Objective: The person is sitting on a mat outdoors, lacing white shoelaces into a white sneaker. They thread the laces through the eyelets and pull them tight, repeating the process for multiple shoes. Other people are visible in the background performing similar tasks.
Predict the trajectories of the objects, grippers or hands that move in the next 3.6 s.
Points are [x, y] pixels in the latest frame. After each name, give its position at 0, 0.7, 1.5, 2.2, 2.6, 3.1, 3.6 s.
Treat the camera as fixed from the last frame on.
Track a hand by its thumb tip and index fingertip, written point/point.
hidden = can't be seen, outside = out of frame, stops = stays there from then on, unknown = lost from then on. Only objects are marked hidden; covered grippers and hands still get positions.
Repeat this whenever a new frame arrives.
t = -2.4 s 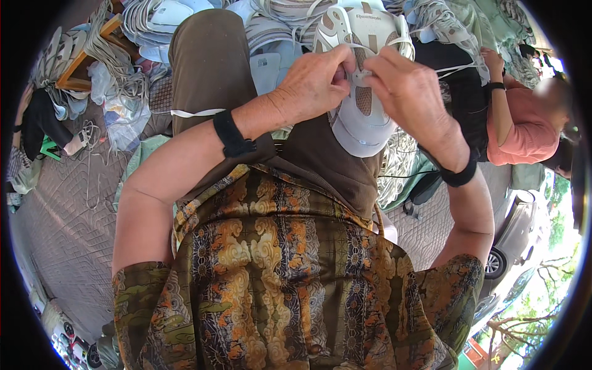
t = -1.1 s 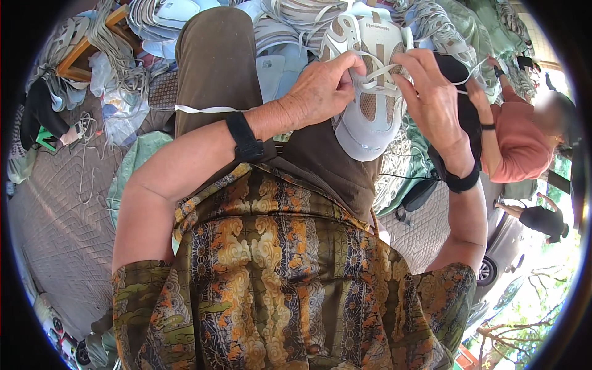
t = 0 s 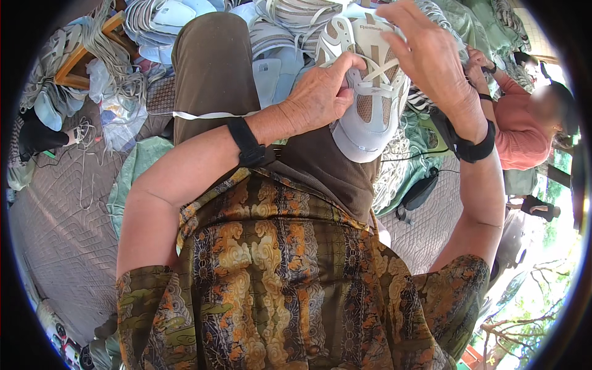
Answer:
white and beige sneaker upper: [368, 88] [366, 86] [367, 86] [368, 86] [367, 86] [343, 81] [331, 68]
white shoelace: [377, 70] [364, 62] [375, 71] [375, 67] [377, 66] [395, 58] [393, 72]
left hand: [345, 93]/[358, 70] [349, 90]/[360, 64] [345, 94]/[359, 69] [346, 95]/[358, 71] [345, 91]/[357, 69] [337, 60]/[344, 55] [276, 54]/[279, 56]
right hand: [383, 35]/[383, 26] [372, 92]/[368, 82] [396, 70]/[393, 61] [411, 45]/[402, 32] [428, 35]/[418, 24] [459, 65]/[459, 56] [480, 101]/[483, 94]

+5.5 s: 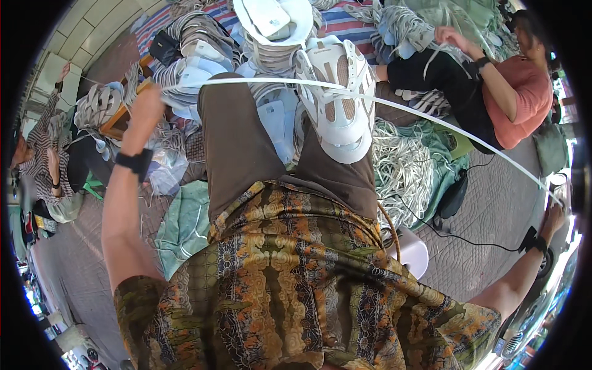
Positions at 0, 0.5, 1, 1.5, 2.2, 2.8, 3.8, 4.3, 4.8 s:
white shoelace: [342, 91] [324, 90] [343, 94] [344, 95] [340, 97] [338, 98] [335, 96] [343, 104] [340, 108]
left hand: [158, 99]/[158, 96] [107, 200]/[108, 201] [121, 219]/[121, 220] [139, 187]/[135, 182] [310, 92]/[316, 90] [309, 95]/[314, 88] [317, 77]/[324, 69] [324, 102]/[326, 92] [338, 91]/[338, 87]
right hand: [559, 197]/[560, 191] [562, 206]/[563, 199] [401, 84]/[398, 82] [370, 87]/[369, 84] [368, 85]/[366, 86] [365, 85]/[366, 83] [361, 76]/[354, 68] [368, 96]/[364, 90] [367, 90]/[368, 92]

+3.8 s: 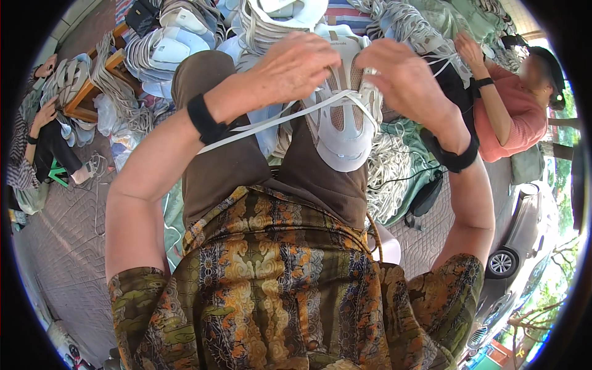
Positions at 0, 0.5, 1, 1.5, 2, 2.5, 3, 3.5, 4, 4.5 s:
white and beige sneaker upper: [341, 102] [341, 106] [341, 104] [343, 94] [344, 80] [342, 98] [340, 97] [324, 83] [330, 84] [338, 98]
white shoelace: [340, 95] [343, 102] [336, 104] [291, 102] [349, 105] [354, 103] [346, 93] [332, 76] [333, 76] [343, 87]
left hand: [323, 69]/[332, 62] [321, 96]/[325, 85] [338, 86]/[337, 81] [360, 112]/[356, 110] [351, 174]/[346, 168] [462, 301]/[447, 287] [308, 104]/[303, 106] [256, 81]/[251, 89] [293, 47]/[293, 51] [295, 66]/[292, 72]
right hand: [375, 78]/[369, 69] [371, 98]/[369, 92] [370, 91]/[371, 93] [361, 65]/[365, 66] [130, 279]/[133, 253] [377, 117]/[376, 108] [379, 120]/[381, 121] [388, 112]/[389, 110] [365, 34]/[360, 31] [375, 32]/[361, 41]

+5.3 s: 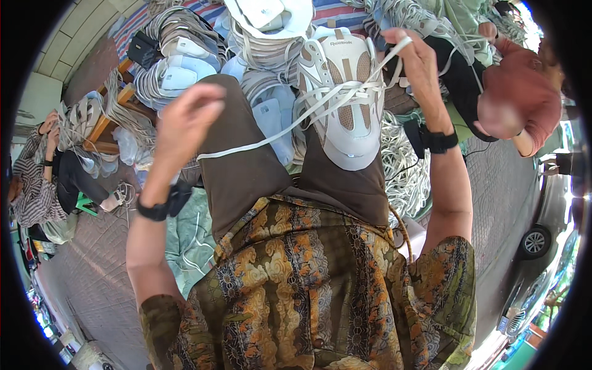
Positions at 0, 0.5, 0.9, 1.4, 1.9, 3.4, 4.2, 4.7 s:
white shoelace: [347, 90] [359, 89] [345, 87] [340, 83] [340, 82] [345, 84] [353, 84] [346, 84]
left hand: [219, 104]/[221, 93] [332, 81]/[331, 77] [318, 77]/[316, 76] [222, 64]/[222, 61] [148, 88]/[149, 86] [337, 91]/[332, 79] [339, 89]/[338, 81] [325, 87]/[320, 88]
right hand: [397, 36]/[383, 37] [453, 93]/[441, 91] [382, 81]/[363, 91] [391, 80]/[378, 83] [372, 85]/[365, 95] [365, 75]/[365, 75] [363, 75]/[363, 75] [414, 72]/[409, 67]

